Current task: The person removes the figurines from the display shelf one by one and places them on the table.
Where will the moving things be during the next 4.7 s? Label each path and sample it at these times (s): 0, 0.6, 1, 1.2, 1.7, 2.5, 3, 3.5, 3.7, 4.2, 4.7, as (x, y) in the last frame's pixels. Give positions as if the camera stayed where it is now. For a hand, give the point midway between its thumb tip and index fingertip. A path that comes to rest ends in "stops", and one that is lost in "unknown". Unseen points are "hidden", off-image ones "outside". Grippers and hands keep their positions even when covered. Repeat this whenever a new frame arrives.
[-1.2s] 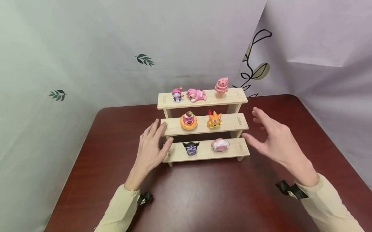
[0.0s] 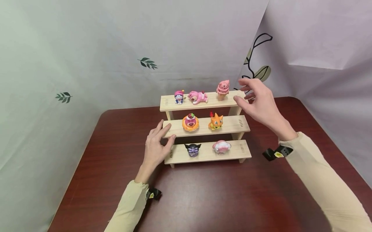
pink ice cream cone bear figurine: (223, 89) (223, 89) (223, 88) (223, 89) (223, 89) (219, 93) (217, 100) (215, 110) (214, 116) (208, 128) (204, 139)
right hand: (237, 89) (226, 86) (221, 87) (221, 87) (220, 87) (217, 93) (214, 100) (212, 111) (211, 116) (205, 131) (201, 142)

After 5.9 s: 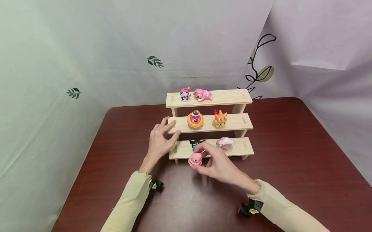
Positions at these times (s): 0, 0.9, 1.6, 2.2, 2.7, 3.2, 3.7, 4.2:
pink ice cream cone bear figurine: (195, 160) (186, 175) (180, 180) (179, 182) stops
right hand: (192, 163) (181, 178) (175, 184) (174, 186) (174, 187) (174, 187) (175, 186) (183, 183)

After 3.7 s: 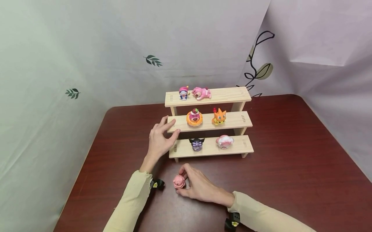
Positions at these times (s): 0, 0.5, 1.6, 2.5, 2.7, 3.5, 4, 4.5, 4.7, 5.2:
right hand: (175, 185) (183, 181) (204, 150) (214, 130) (217, 124) (221, 101) (218, 96) (217, 93) (215, 93) (210, 93)

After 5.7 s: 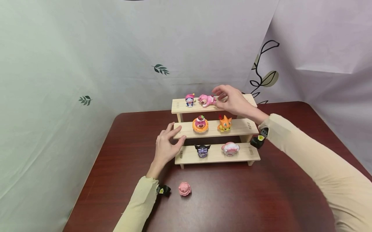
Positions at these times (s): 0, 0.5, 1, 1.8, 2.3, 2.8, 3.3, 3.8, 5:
lying pink bear figurine: (208, 101) (207, 100) (207, 101) (208, 100) (211, 99) (216, 100) (219, 103) (221, 106) (226, 127)
right hand: (212, 99) (210, 100) (208, 101) (208, 100) (212, 100) (218, 101) (221, 104) (224, 107) (228, 128)

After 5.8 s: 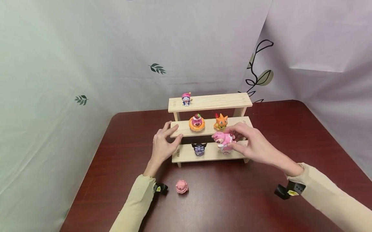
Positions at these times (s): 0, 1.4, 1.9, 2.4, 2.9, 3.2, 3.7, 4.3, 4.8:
lying pink bear figurine: (223, 139) (212, 168) (208, 175) (205, 181) (203, 184) (202, 185) stops
right hand: (224, 141) (213, 171) (208, 178) (205, 184) (202, 187) (202, 187) (201, 189) stops

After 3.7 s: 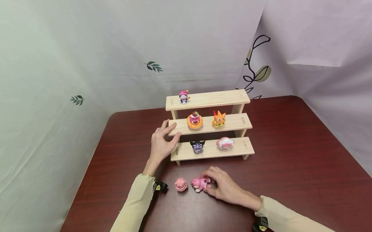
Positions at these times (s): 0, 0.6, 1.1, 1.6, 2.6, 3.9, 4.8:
right hand: (200, 187) (198, 188) (199, 188) (201, 186) (206, 152) (203, 108) (196, 97)

